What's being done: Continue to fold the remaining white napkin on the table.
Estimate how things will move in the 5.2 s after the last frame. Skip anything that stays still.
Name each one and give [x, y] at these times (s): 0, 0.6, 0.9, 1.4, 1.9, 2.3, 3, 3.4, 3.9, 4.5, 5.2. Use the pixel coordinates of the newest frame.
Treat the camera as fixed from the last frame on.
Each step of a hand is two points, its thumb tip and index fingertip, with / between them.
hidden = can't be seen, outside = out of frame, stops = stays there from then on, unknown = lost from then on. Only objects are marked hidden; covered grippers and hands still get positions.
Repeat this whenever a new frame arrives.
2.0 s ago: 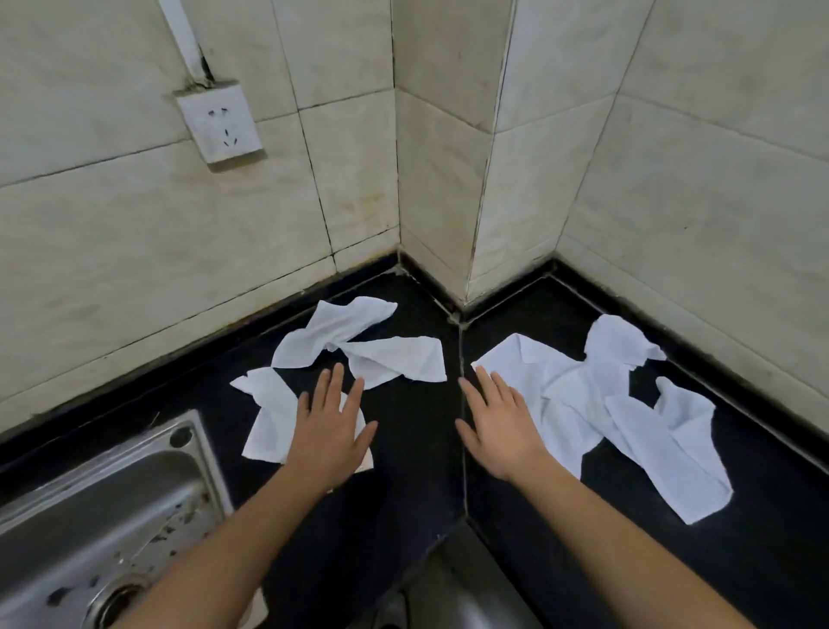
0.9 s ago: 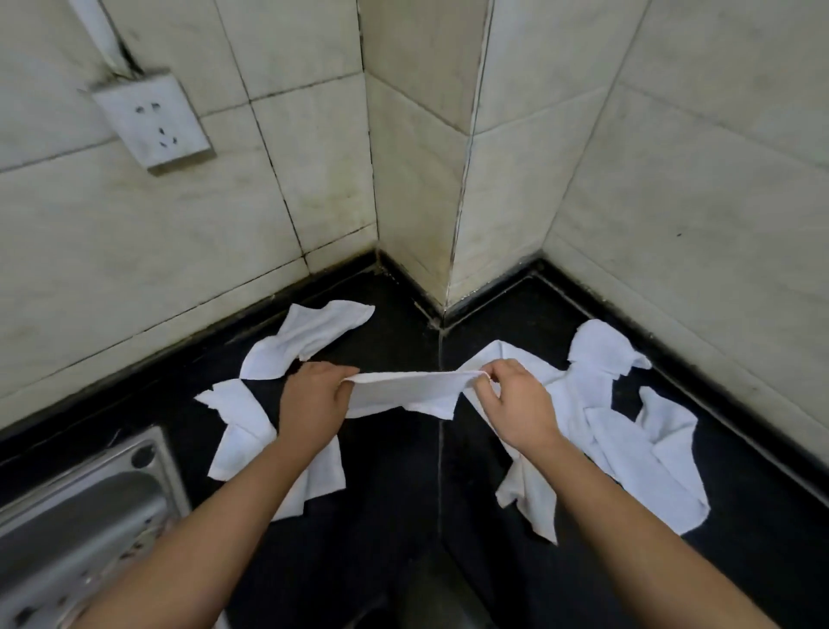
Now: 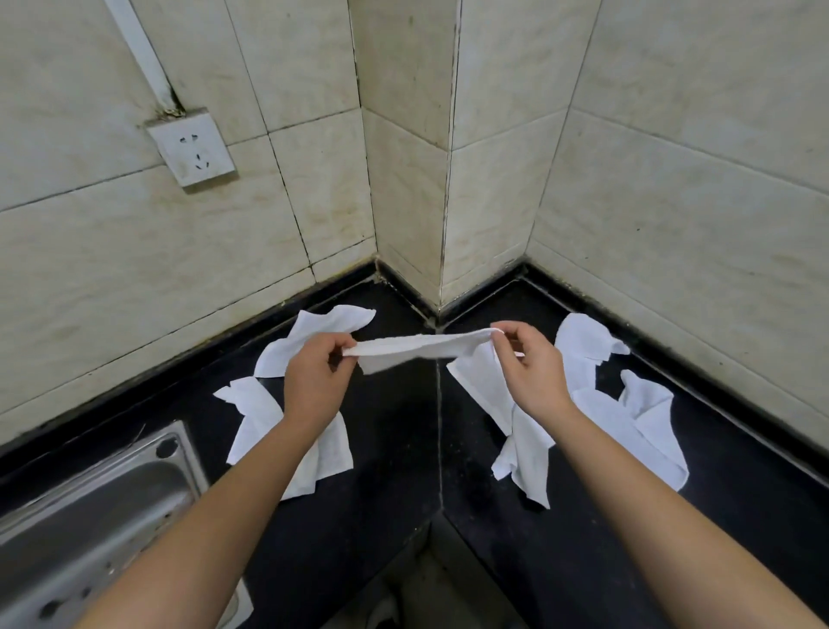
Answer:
white cloth napkin: [417, 348] [415, 461] [411, 443] [407, 424] [405, 421] [393, 424] [407, 425] [407, 436] [412, 433] [436, 359] [413, 469]
left hand: [349, 353]/[354, 344] [359, 550]/[362, 537] [364, 489]/[365, 487] [352, 411]/[350, 410] [358, 416]/[348, 405] [380, 437]/[368, 412] [378, 440]/[365, 413] [380, 458]/[365, 428] [395, 415]/[384, 364] [409, 352]/[416, 340] [397, 523]/[404, 515]
right hand: [498, 332]/[490, 328] [491, 507]/[482, 499] [482, 470]/[477, 466] [462, 395]/[459, 392] [456, 396]/[458, 381] [405, 428]/[411, 400] [457, 427]/[473, 426] [454, 431]/[460, 427] [448, 415]/[447, 410] [468, 361]/[461, 353] [440, 529]/[437, 524]

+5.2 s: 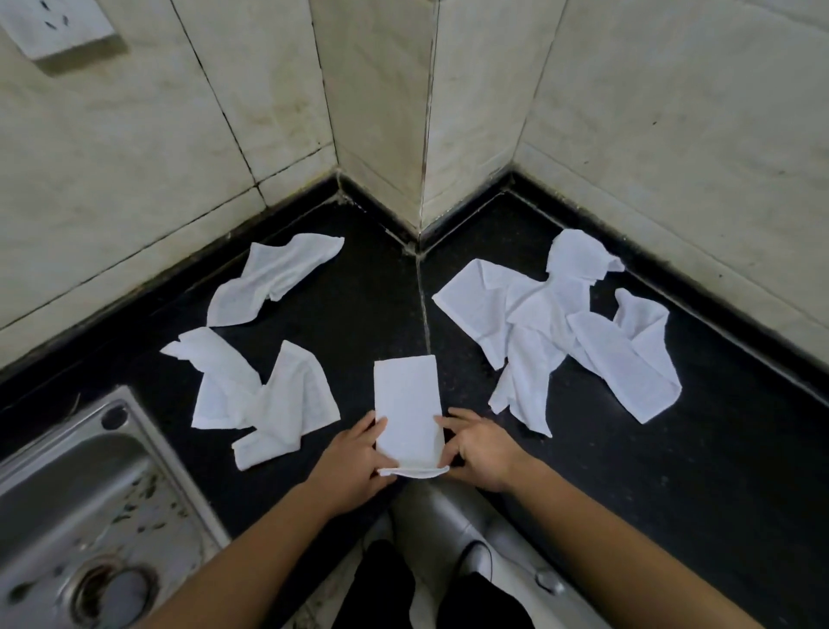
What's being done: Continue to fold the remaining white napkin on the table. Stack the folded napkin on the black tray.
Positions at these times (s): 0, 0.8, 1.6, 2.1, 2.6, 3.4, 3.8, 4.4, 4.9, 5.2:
white cloth napkin: [409, 415] [405, 389] [401, 384] [402, 387] [409, 391] [487, 409] [580, 471] outside outside hidden
left hand: [396, 470]/[402, 459] [381, 371]/[376, 368] [384, 387]/[377, 356] [388, 399]/[373, 364] [381, 372]/[374, 366] [469, 394]/[475, 391] [582, 453]/[565, 450] outside outside unknown
right hand: [442, 470]/[437, 464] [424, 367]/[428, 362] [414, 391]/[416, 353] [415, 403]/[425, 359] [433, 411]/[440, 412] [508, 418]/[503, 413] [632, 493]/[634, 497] outside unknown

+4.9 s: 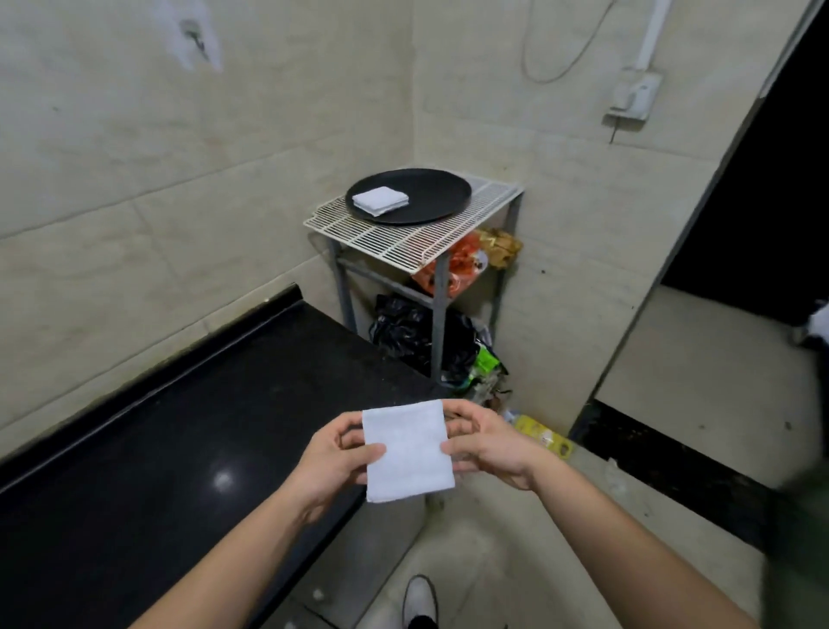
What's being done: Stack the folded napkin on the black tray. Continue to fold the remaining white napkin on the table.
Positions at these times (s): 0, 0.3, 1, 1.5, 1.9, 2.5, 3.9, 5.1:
white cloth napkin: [408, 450] [437, 323] [420, 197] [384, 185] [383, 189] [385, 188] hidden hidden
left hand: [383, 453]/[382, 427] [414, 318]/[406, 293] [404, 193]/[387, 182] [373, 190]/[356, 183] [372, 194]/[360, 186] [378, 196]/[371, 190] outside unknown
right hand: [442, 452]/[430, 415] [463, 323]/[456, 295] [440, 192]/[436, 175] [403, 180]/[395, 170] [401, 184]/[393, 172] [404, 183]/[396, 173] [59, 612]/outside unknown

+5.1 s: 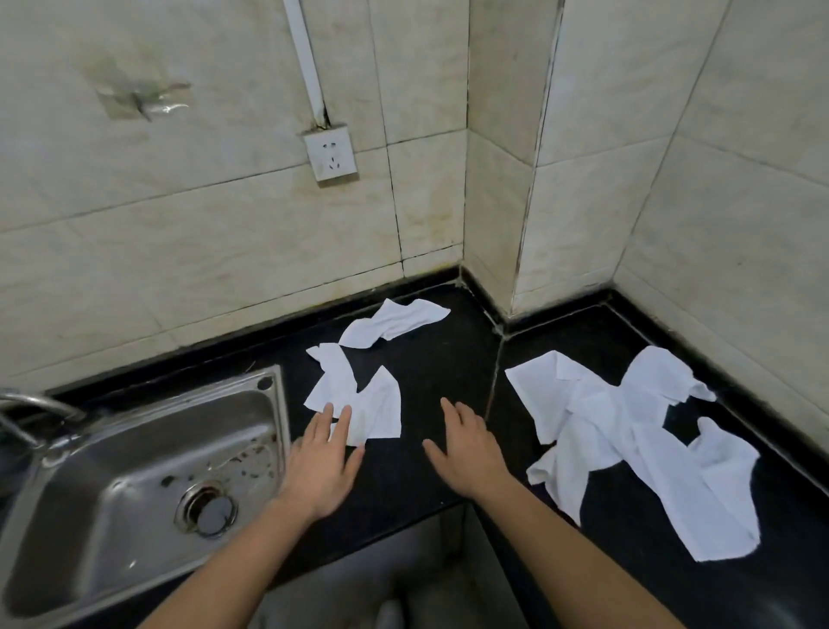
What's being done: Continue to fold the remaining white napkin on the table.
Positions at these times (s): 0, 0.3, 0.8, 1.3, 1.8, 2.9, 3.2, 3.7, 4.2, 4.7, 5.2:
white cloth napkin: [372, 409] [372, 409] [373, 415] [432, 390] [458, 347] [442, 414] [442, 405] [444, 404] [441, 399] [445, 398] [449, 402]
left hand: [363, 442]/[345, 403] [373, 384]/[372, 355] [378, 383]/[396, 368] [397, 369]/[400, 372] [411, 318]/[413, 320] [393, 441]/[398, 439] [399, 392]/[397, 388] [400, 383]/[399, 382] [424, 404]/[422, 381] [426, 402]/[421, 376] [444, 419]/[441, 382]
right hand: [426, 438]/[448, 395] [404, 420]/[422, 397] [407, 426]/[408, 430] [485, 377]/[487, 389] [522, 327]/[514, 328] [496, 450]/[491, 446] [489, 402]/[489, 396] [493, 385]/[493, 385] [458, 408]/[472, 382] [475, 400]/[501, 384] [486, 410]/[488, 418]

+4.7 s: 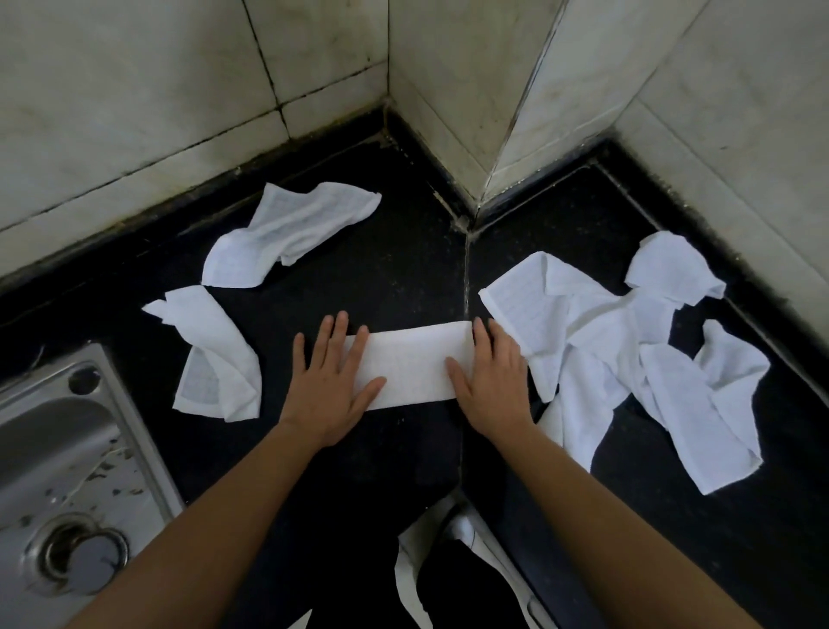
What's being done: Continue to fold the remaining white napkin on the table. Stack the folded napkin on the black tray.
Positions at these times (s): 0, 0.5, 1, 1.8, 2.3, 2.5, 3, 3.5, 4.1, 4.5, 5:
white cloth napkin: [408, 366] [413, 366] [379, 370] [362, 372] [357, 376] [356, 379] [365, 380] [372, 406] [506, 470] outside outside
left hand: [380, 376]/[360, 328] [409, 394]/[393, 331] [307, 335]/[303, 335] [337, 370]/[328, 329] [337, 401]/[329, 348] [339, 402]/[331, 350] [340, 370]/[328, 338] [352, 388]/[361, 333] [495, 448]/[505, 431] outside outside
right hand: [451, 359]/[482, 323] [467, 368]/[468, 374] [412, 345]/[417, 331] [392, 365]/[395, 331] [367, 397]/[383, 336] [365, 397]/[381, 338] [396, 387]/[407, 379] [391, 404]/[391, 399] [567, 469]/[557, 481] outside outside

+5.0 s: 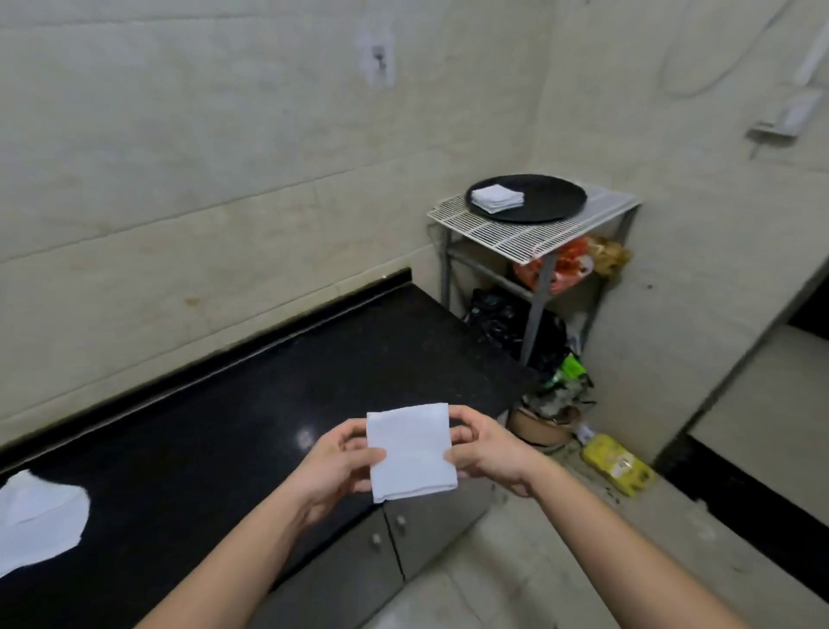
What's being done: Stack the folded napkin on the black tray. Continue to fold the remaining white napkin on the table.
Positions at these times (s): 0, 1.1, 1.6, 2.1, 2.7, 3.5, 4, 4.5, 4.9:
white cloth napkin: [411, 451] [568, 204] [541, 173] [509, 186] [511, 192] [535, 167] hidden hidden hidden
left hand: [383, 461]/[385, 438] [552, 199]/[549, 190] [527, 176]/[516, 174] [497, 196]/[488, 193] [501, 203]/[494, 199] [433, 239]/[398, 215] [328, 505]/[234, 533] outside outside
right hand: [448, 463]/[431, 421] [590, 204]/[586, 185] [557, 170]/[549, 163] [521, 189]/[511, 182] [526, 193]/[518, 182] [457, 213]/[445, 182] [319, 409]/[275, 360] outside outside

